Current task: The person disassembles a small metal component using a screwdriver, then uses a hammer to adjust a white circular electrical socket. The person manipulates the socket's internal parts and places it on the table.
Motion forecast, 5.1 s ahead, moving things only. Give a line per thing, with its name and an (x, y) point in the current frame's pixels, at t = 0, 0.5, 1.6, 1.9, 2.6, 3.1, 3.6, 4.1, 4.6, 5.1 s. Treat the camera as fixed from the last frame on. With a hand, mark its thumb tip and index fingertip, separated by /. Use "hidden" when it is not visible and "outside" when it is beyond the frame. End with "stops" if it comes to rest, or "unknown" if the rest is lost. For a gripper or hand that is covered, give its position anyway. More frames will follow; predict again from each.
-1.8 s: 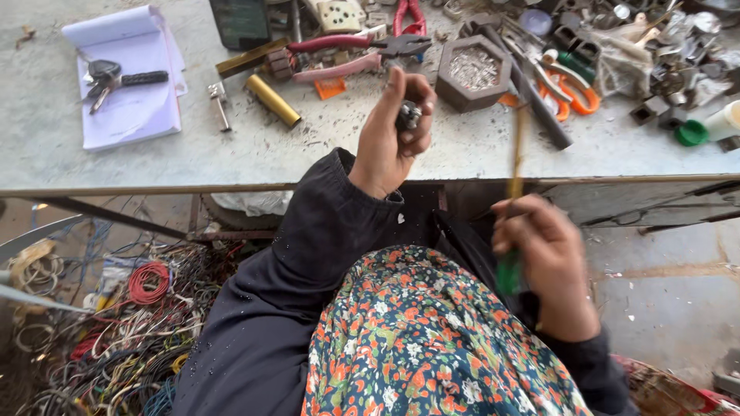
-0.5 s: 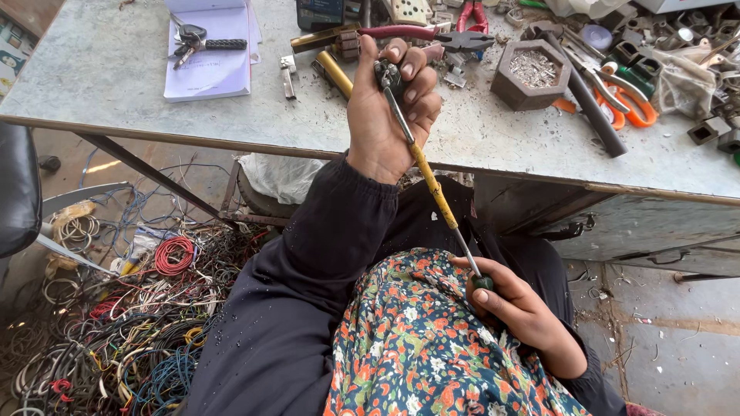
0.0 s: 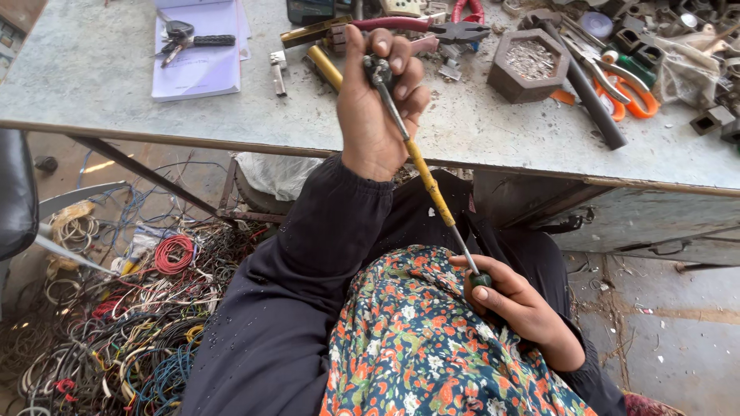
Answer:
long green-handled screwdriver with yellow sleeve: (434, 192) (435, 192) (676, 73) (666, 63) (658, 43) (667, 57) stops
short green-handled screwdriver: hidden hidden hidden hidden hidden (709, 79) (538, 209) (491, 233) (491, 231) (509, 226)
small black and metal component: (378, 70) (378, 69) (351, 64) (362, 64) (398, 70) (398, 69) (449, 106) (457, 121) (464, 125) (480, 137)
left hand: (344, 32)/(379, 60) (345, 27)/(378, 63) (314, 15)/(346, 48) (328, 22)/(357, 51) (376, 23)/(397, 50) (372, 32)/(402, 52) (428, 60)/(452, 92) (441, 75)/(463, 107) (447, 82)/(467, 111) (475, 90)/(487, 117)
right hand: (477, 288)/(455, 260) (486, 288)/(462, 259) (639, 70)/(638, 62) (638, 61)/(636, 63) (618, 72)/(642, 61) (708, 121)/(717, 105) (539, 238)/(529, 210) (499, 254)/(490, 221) (498, 254)/(491, 218) (514, 246)/(509, 210)

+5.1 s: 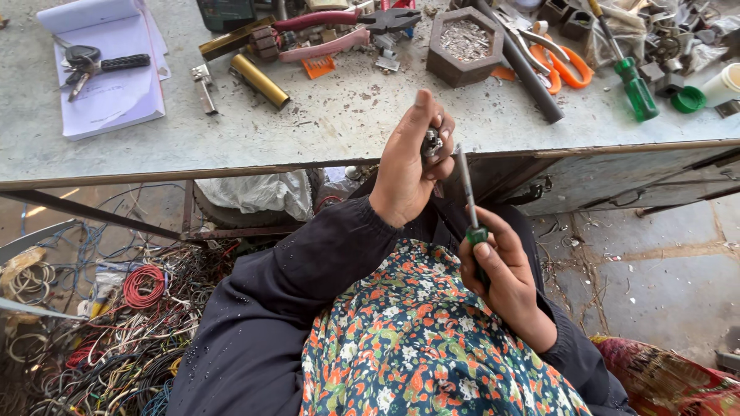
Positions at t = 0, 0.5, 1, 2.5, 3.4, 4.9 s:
short green-handled screwdriver: (475, 226) (485, 211) (495, 207) (486, 220) (486, 231) (490, 217)
small black and metal component: (431, 144) (433, 130) hidden (436, 137) (409, 149) (431, 141)
left hand: (418, 98)/(436, 122) (473, 127)/(468, 126) (489, 69)/(484, 51) (475, 136)/(473, 144) (448, 115)/(465, 126) (458, 147)/(466, 142)
right hand: (483, 246)/(474, 209) (493, 230)/(483, 196) (499, 225)/(494, 190) (498, 236)/(480, 206) (501, 245)/(476, 220) (482, 232)/(491, 202)

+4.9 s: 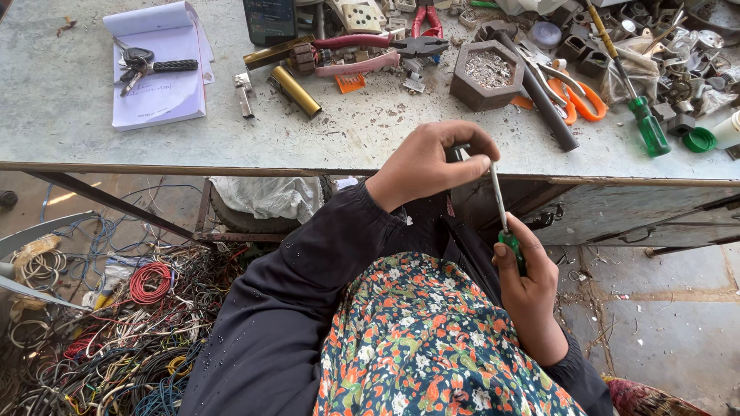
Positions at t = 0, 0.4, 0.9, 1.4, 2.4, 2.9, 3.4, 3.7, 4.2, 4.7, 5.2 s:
short green-handled screwdriver: (505, 231) (502, 228) (502, 228) (483, 242) (483, 246) (490, 240) (497, 254) (498, 261) (494, 247) (547, 245) (571, 243)
small black and metal component: (457, 153) (454, 150) (454, 137) (444, 144) (464, 165) (465, 160) (465, 173) (463, 186) (457, 174) (527, 242) (546, 247)
left hand: (481, 160)/(489, 156) (483, 156)/(483, 153) (482, 135)/(479, 136) (425, 108)/(447, 131) (450, 136)/(463, 151) (456, 136)/(467, 144) (471, 144)/(498, 124) (472, 163)/(507, 136) (451, 137)/(478, 122) (536, 209)/(554, 201) (548, 272)/(565, 244)
right hand: (497, 245)/(507, 217) (495, 241)/(508, 215) (495, 243)/(507, 217) (491, 262)/(485, 226) (483, 266)/(480, 229) (487, 257)/(491, 222) (511, 270)/(488, 237) (503, 281)/(491, 242) (490, 262)/(497, 228) (515, 255)/(538, 239) (550, 250)/(564, 236)

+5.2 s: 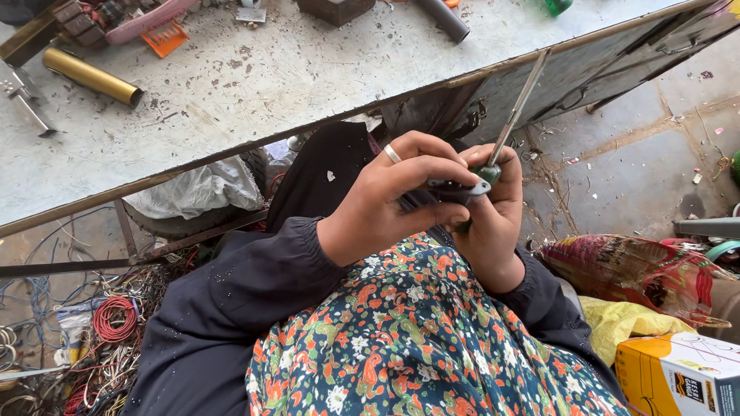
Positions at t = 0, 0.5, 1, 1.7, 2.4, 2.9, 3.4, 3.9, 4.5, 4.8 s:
short green-handled screwdriver: (490, 165) (496, 163) (491, 169) outside outside outside outside (300, 61) (316, 65) (335, 103)
small black and metal component: (451, 192) (459, 196) (446, 165) outside outside outside outside (385, 3) outside outside
left hand: (463, 219)/(470, 183) (446, 205)/(471, 183) (428, 178)/(454, 140) (385, 114)/(391, 91) (392, 134)/(385, 125) (378, 120)/(371, 110) (348, 99)/(333, 41) (288, 77)/(288, 66) (326, 97)/(321, 75) (340, 137)/(339, 118)
right hand: (470, 181)/(481, 160) (476, 185)/(485, 158) (457, 181)/(477, 146) outside outside outside outside (408, 31)/(390, 2) outside outside

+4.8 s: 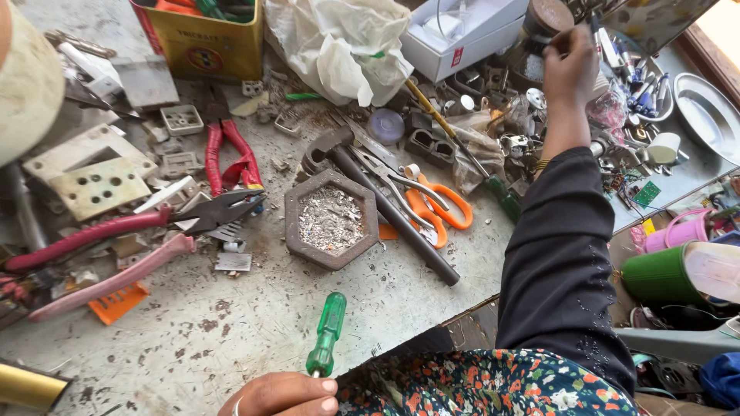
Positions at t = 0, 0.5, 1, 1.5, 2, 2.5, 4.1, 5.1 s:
small black and metal component: (543, 44) (572, 36) (575, 33) (573, 46) (571, 37) (619, 28) hidden hidden
left hand: (322, 412)/(325, 398) (314, 411)/(319, 391) (316, 413)/(323, 393) (319, 412)/(329, 389) (325, 413)/(334, 390) (328, 382)/(330, 371) unknown
right hand: (553, 49)/(560, 42) (577, 51)/(589, 44) (571, 45)/(586, 39) (573, 52)/(577, 52) (573, 42)/(573, 44) (616, 44)/(614, 40) outside (387, 291)/(399, 246)

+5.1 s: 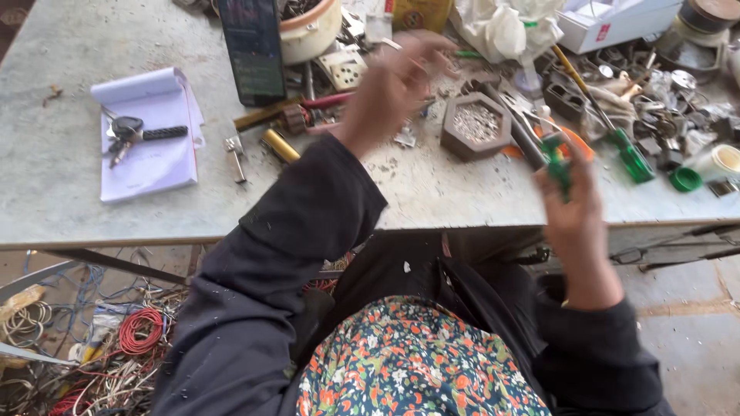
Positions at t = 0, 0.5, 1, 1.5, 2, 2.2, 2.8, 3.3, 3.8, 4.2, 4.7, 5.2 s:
short green-handled screwdriver: (553, 156) (572, 110) (618, 116) (575, 103) (529, 89) (529, 89) (529, 89) (529, 89) (559, 146) (567, 122) (567, 122) hidden
crumpled white plastic bag: (504, 23) (504, 23) (504, 23) (504, 23) (499, 7) (490, 8) (498, 54) (475, 28) (475, 28) (475, 28) (475, 28) (499, 13)
dark metal hammer: (520, 133) (520, 133) (520, 133) (520, 133) (520, 133) (520, 133) (520, 133) (520, 133) (520, 133) (520, 133) (509, 128) (510, 107)
left hand: (440, 78)/(447, 56) (358, 39)/(360, 29) (462, 37)/(467, 22) (437, 70)/(440, 57) (440, 62)/(442, 47) (439, 63)/(440, 49) (432, 65)/(434, 56) (464, 103)/(467, 93) (464, 106)/(464, 96) (467, 107)/(467, 97) (469, 110)/(469, 99) (477, 109)/(477, 99)
right hand: (545, 178)/(565, 141) (585, 159)/(601, 140) (592, 167)/(604, 143) (567, 101)/(566, 94) (526, 30)/(525, 19) (518, 31)/(531, 21) (546, 63)/(549, 62) (559, 151)/(571, 120) (604, 181)/(614, 155) (593, 145)/(602, 119) (530, 153)/(531, 125) (542, 59)/(536, 57)

